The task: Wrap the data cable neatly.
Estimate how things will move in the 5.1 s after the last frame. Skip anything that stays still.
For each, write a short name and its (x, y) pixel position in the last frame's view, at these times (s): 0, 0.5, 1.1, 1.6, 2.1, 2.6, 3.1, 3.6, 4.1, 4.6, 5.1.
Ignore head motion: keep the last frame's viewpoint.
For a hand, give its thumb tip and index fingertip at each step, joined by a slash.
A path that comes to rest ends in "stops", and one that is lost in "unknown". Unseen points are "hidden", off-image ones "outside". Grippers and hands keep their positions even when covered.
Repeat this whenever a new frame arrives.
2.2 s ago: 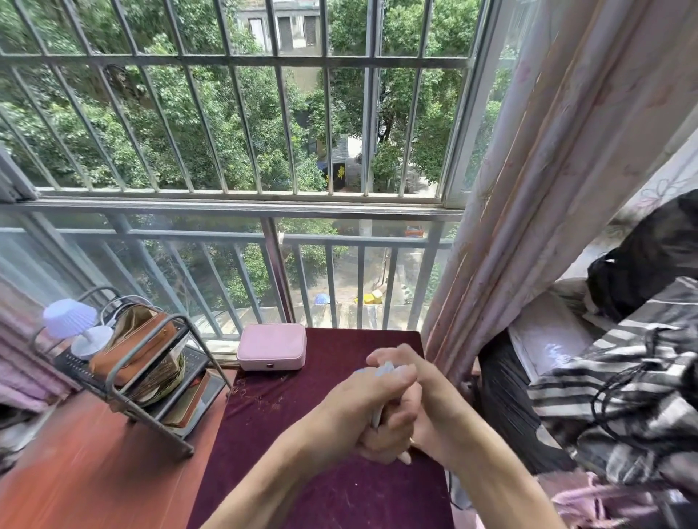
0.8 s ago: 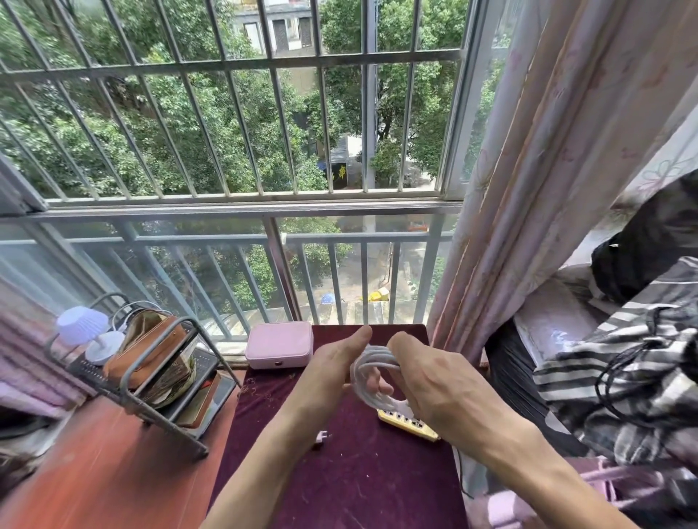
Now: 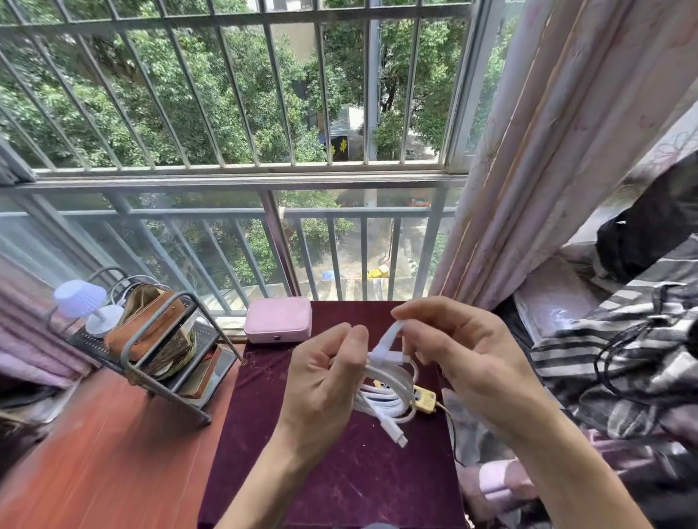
white data cable with strap: (385, 389) (394, 404) (377, 404) (376, 399) (370, 401) (372, 395) (360, 386) (358, 375) (343, 346) (344, 366) (353, 376)
left hand: (363, 330)/(345, 381) (370, 338)/(360, 386) (366, 337)/(359, 375) (371, 339)/(342, 382) (382, 332)/(384, 365) (384, 342)/(384, 345) (376, 332)/(377, 339) (341, 309)/(362, 317) (331, 306)/(320, 298) (331, 322)/(319, 320) (331, 313)/(332, 310)
right hand: (408, 329)/(391, 318) (396, 317)/(376, 309) (385, 331)/(374, 321) (383, 330)/(381, 328) (396, 316)/(389, 310) (390, 322)/(388, 327) (382, 325)/(376, 317) (392, 255)/(389, 264) (337, 384)/(341, 384) (357, 333)/(353, 315) (358, 343)/(353, 334)

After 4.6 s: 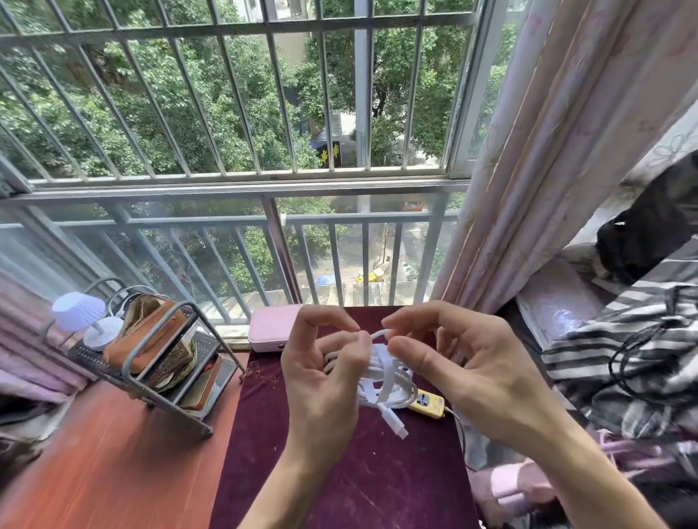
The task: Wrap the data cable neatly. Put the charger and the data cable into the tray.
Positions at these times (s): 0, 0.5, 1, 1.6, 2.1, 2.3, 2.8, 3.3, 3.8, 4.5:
white data cable with strap: (382, 378) (394, 390) (410, 375) (411, 394) (414, 406) (418, 411) (423, 408) (424, 408) (395, 383) (405, 465)
left hand: (365, 334)/(353, 332) (366, 325)/(369, 323) (386, 331)/(381, 323) (395, 344)/(390, 340) (379, 342)/(381, 344) (385, 345)/(385, 346) (386, 344)/(385, 347) (380, 346)/(388, 354) (373, 378)/(382, 372) (324, 458)/(322, 451)
right hand: (394, 345)/(386, 327) (397, 355)/(389, 346) (396, 386)/(401, 347) (388, 389)/(389, 355) (395, 378)/(391, 346) (407, 361)/(415, 347) (407, 383)/(404, 372) (408, 386)/(406, 361) (431, 374)/(435, 342) (408, 473)/(406, 478)

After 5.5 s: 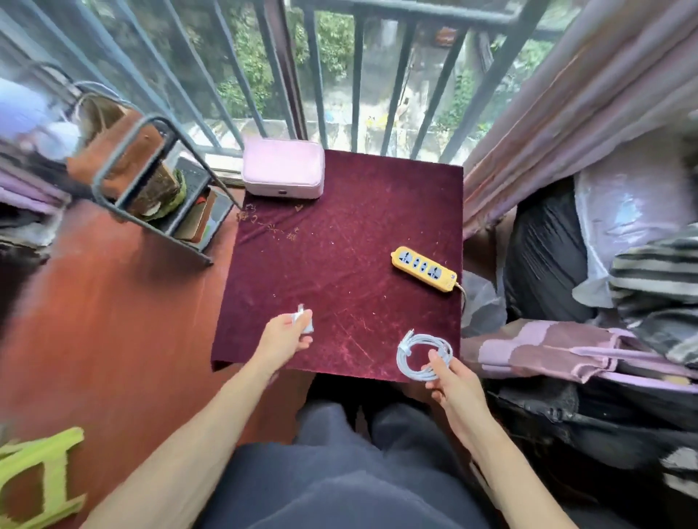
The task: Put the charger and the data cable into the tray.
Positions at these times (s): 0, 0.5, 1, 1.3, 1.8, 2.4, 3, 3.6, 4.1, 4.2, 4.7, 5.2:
white data cable with strap: (424, 357) (347, 382) (142, 416) (39, 406) outside outside outside outside outside outside outside outside
white charger plug: (304, 321) (225, 510) outside outside outside outside outside outside outside outside outside outside
left hand: (307, 314)/(309, 329) (216, 497)/(239, 494) outside outside outside outside outside outside outside outside outside outside
right hand: (430, 357)/(422, 363) (352, 377)/(355, 388) (147, 410)/(161, 417) (37, 406)/(64, 406) outside outside outside outside outside outside outside outside

